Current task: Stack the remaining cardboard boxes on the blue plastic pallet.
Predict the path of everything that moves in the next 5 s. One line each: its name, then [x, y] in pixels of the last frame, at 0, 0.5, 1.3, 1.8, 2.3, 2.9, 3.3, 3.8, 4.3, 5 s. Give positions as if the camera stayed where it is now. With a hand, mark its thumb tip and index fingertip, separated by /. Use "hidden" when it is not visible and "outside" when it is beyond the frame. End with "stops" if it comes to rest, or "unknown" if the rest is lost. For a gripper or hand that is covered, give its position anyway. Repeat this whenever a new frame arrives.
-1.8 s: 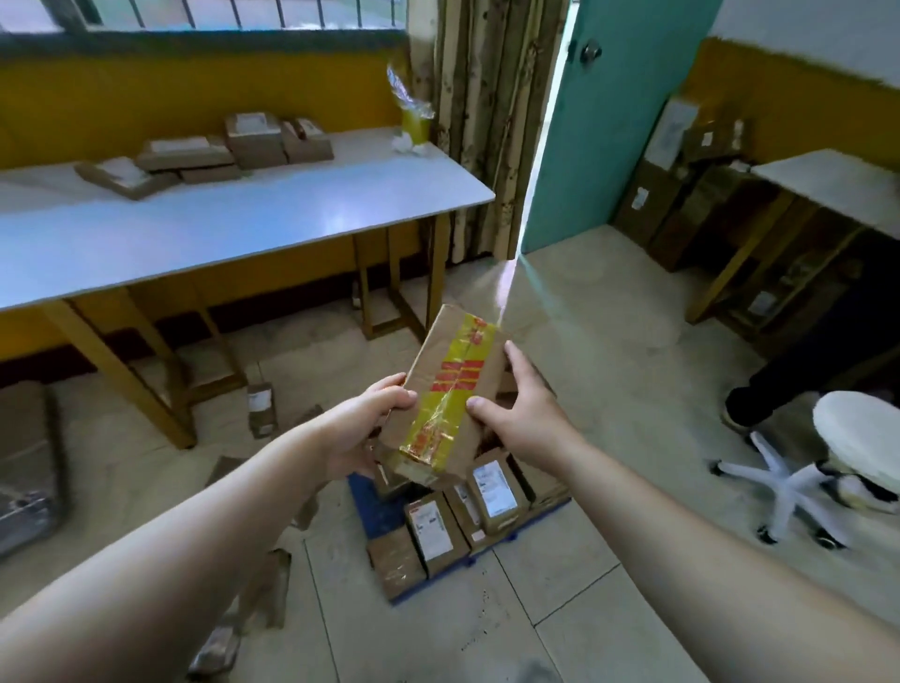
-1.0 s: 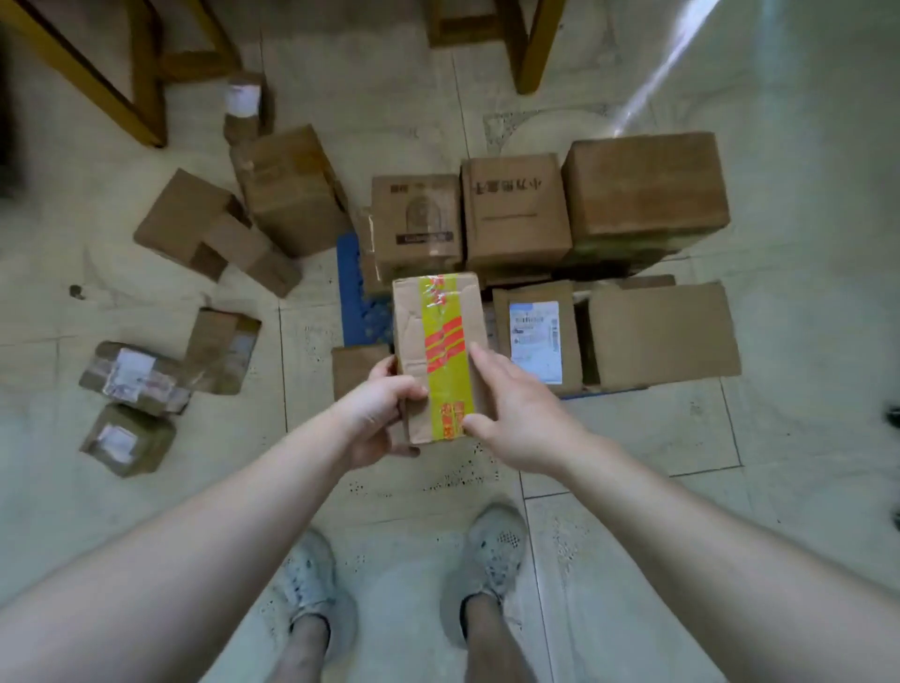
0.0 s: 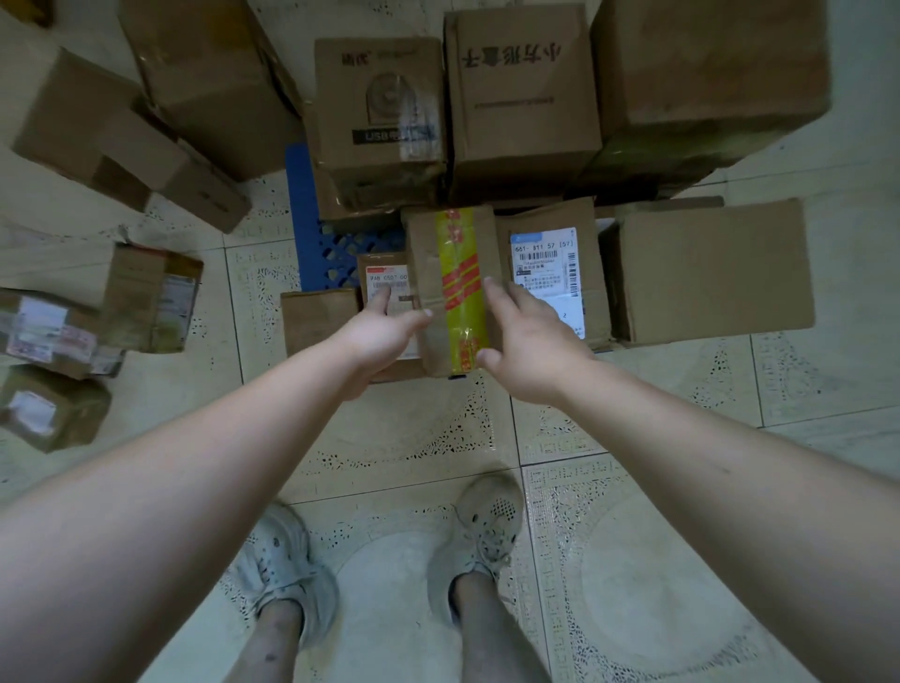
flat pale cardboard box with printed text: [176, 169] [176, 169] [176, 169] [178, 172] [161, 194] outside hidden hidden hidden hidden
left hand: [436, 306]/[385, 281] [82, 340]/[55, 281] outside [61, 106]/[68, 93] [52, 93]/[70, 131] unknown
right hand: [476, 347]/[485, 270] [233, 357]/[260, 267] [7, 177]/[71, 130] [140, 143]/[200, 141] [117, 142]/[137, 161] unknown

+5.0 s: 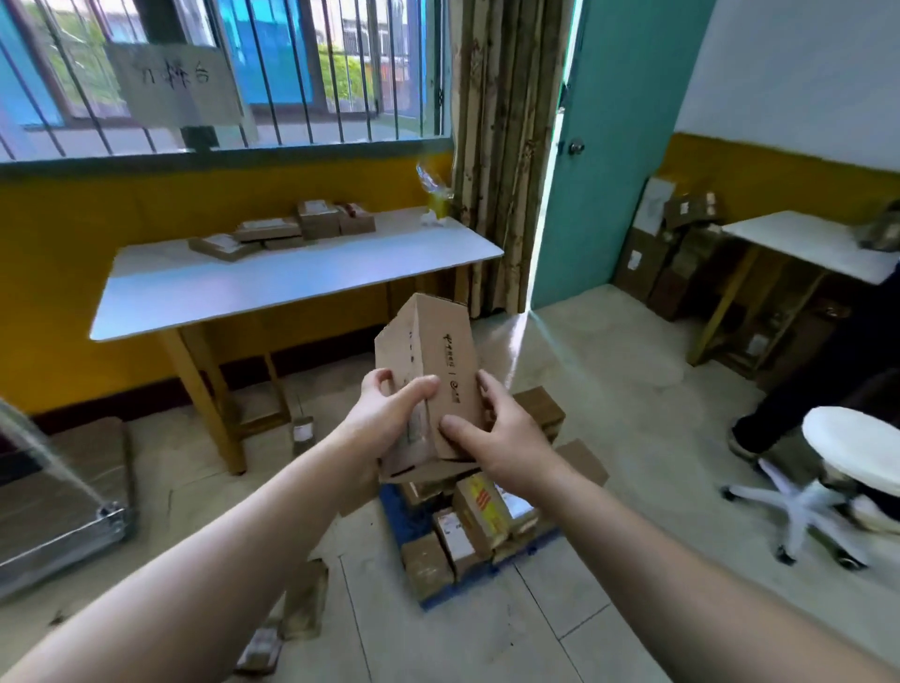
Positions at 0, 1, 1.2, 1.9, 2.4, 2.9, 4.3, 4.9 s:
flat pale cardboard box with printed text: [429, 387] [420, 472] [434, 499] [447, 527] [445, 529] [440, 527] [427, 527] [437, 540]
left hand: [431, 375]/[388, 367] [410, 484]/[387, 475] [426, 515]/[404, 510] [443, 545]/[428, 541] [443, 536]/[430, 542] [434, 540]/[413, 543] [404, 536]/[386, 532] [424, 555]/[405, 544]
right hand: [437, 416]/[470, 364] [434, 488]/[434, 463] [448, 516]/[445, 489] [467, 544]/[462, 523] [470, 545]/[463, 523] [461, 535]/[453, 508] [445, 533]/[443, 507] [463, 544]/[455, 518]

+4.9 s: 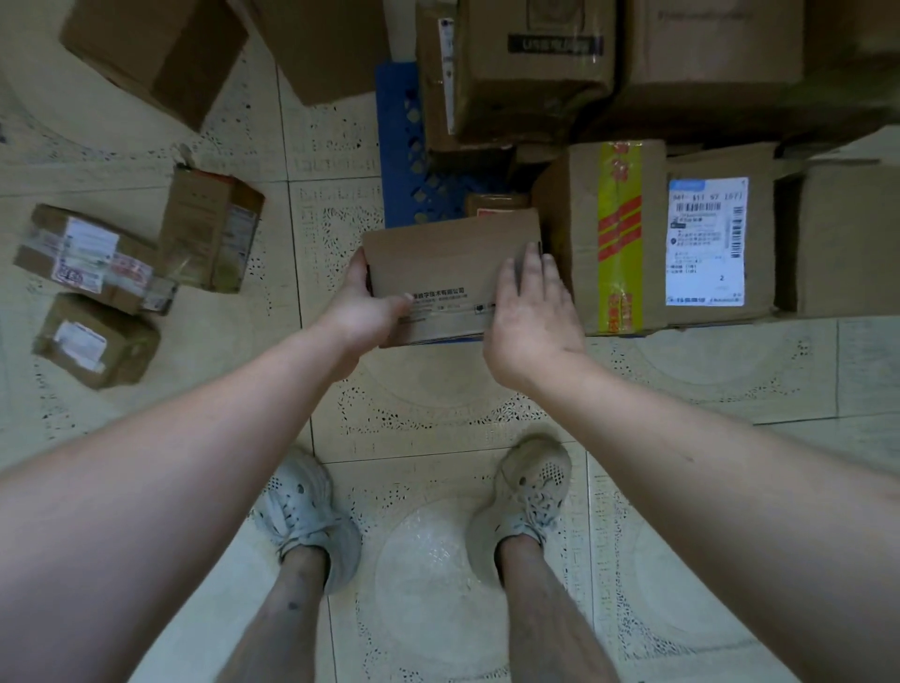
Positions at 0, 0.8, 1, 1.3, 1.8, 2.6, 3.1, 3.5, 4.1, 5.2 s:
large cardboard box with red-circled white label: [321, 45] [321, 45] [321, 45] [321, 45] [321, 45] outside hidden hidden hidden hidden
left hand: [410, 295]/[380, 246] outside outside outside outside outside unknown
right hand: [512, 314]/[519, 242] [114, 257]/[172, 163] [18, 245]/[79, 154] [82, 115]/[147, 49] outside outside unknown

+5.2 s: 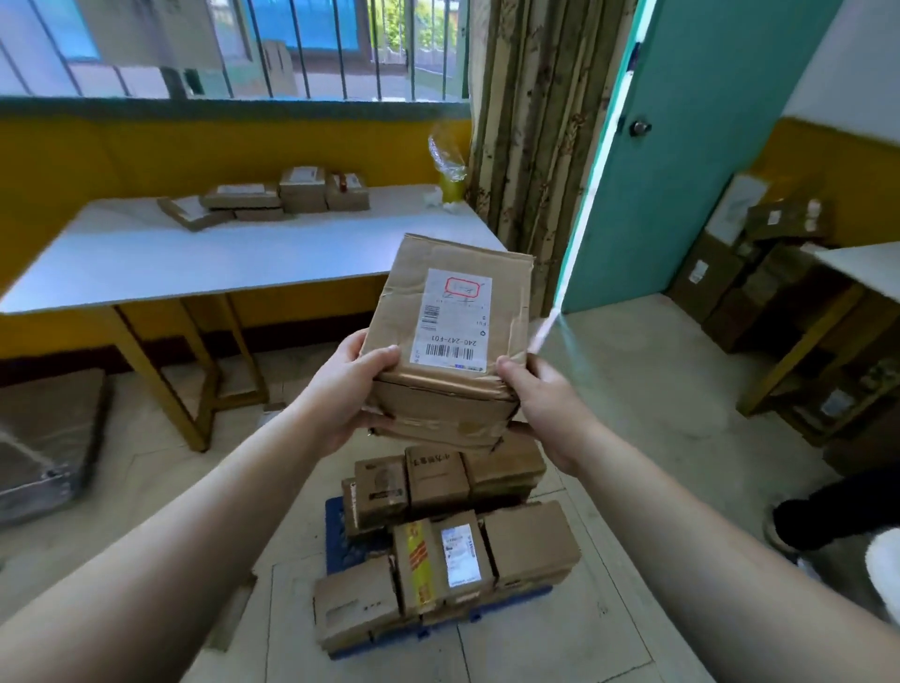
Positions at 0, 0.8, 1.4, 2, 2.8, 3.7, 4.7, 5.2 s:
large cardboard box with red-circled white label: [450, 338] [438, 363] [450, 353] [542, 368] [530, 435] [519, 430] [510, 422] [507, 423]
left hand: [399, 346]/[390, 330] [397, 376]/[377, 359] [404, 352]/[393, 339] [527, 384]/[510, 375] [527, 457]/[512, 433] [496, 432]/[494, 412] [486, 430]/[468, 413] [484, 433]/[463, 420]
right hand: [493, 354]/[487, 360] [483, 353]/[482, 345] [481, 350]/[482, 346] [582, 378]/[577, 362] [559, 445]/[560, 428] [548, 427]/[564, 408] [540, 428]/[551, 422] [540, 429]/[551, 422]

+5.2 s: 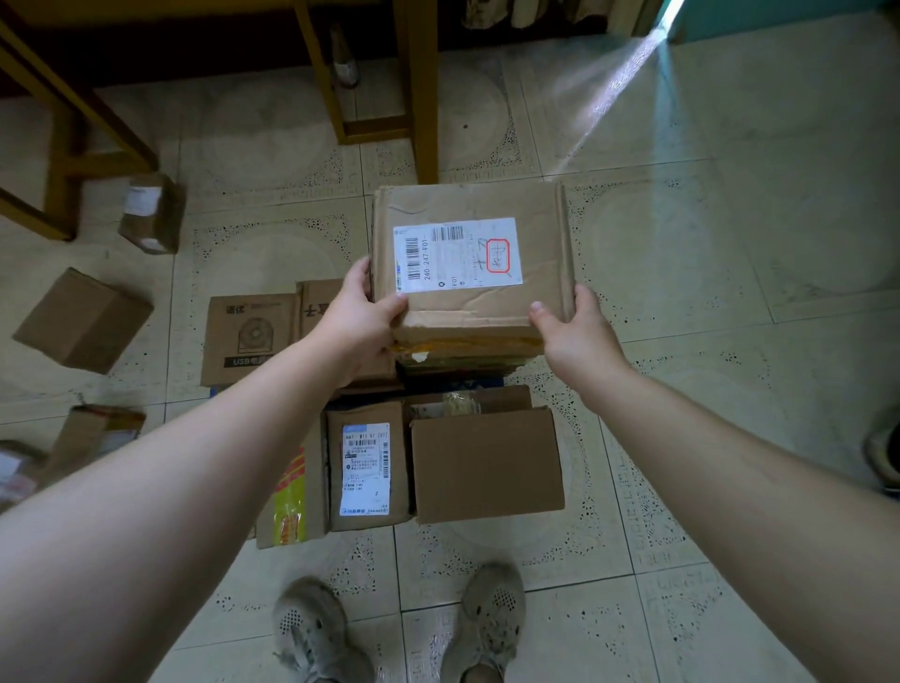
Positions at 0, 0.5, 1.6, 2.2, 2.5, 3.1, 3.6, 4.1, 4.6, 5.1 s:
left hand: [403, 293]/[366, 252] [379, 304]/[350, 261] [389, 310]/[361, 271] [351, 309]/[307, 267] [7, 425]/outside unknown
right hand: [538, 297]/[573, 277] [523, 300]/[558, 276] [537, 303]/[574, 277] [541, 306]/[599, 274] [422, 377]/[487, 319] unknown

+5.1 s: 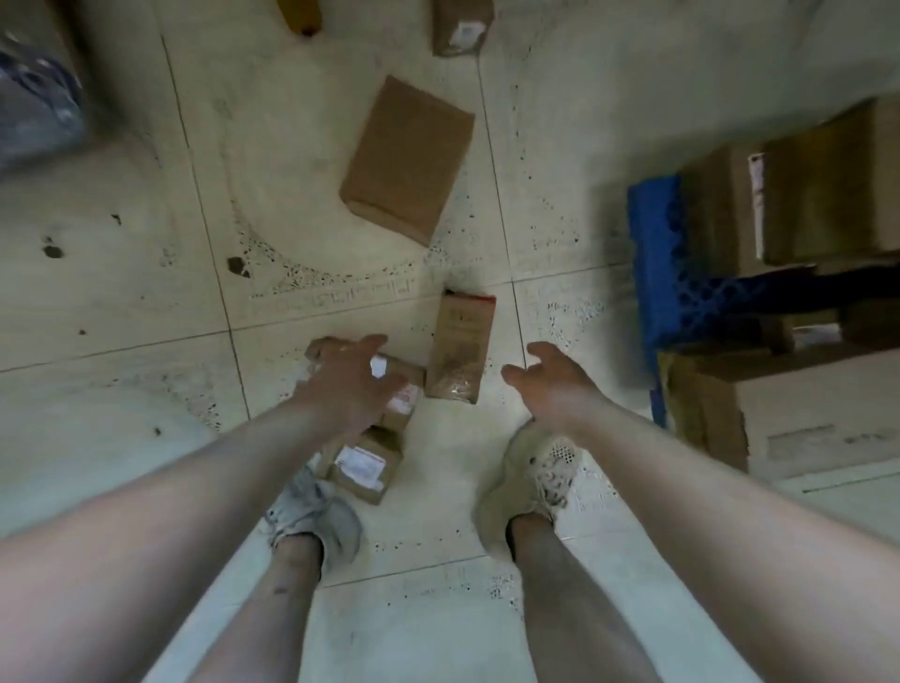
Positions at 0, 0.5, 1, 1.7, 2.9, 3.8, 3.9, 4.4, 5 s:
slim cardboard box with orange tape and red edge: [460, 346] [463, 342] [450, 273] hidden hidden hidden hidden hidden hidden
left hand: [401, 367]/[382, 326] [447, 349]/[451, 348] [417, 308]/[382, 219] unknown
right hand: [503, 367]/[526, 344] [468, 358]/[466, 346] [476, 285]/[474, 256] unknown

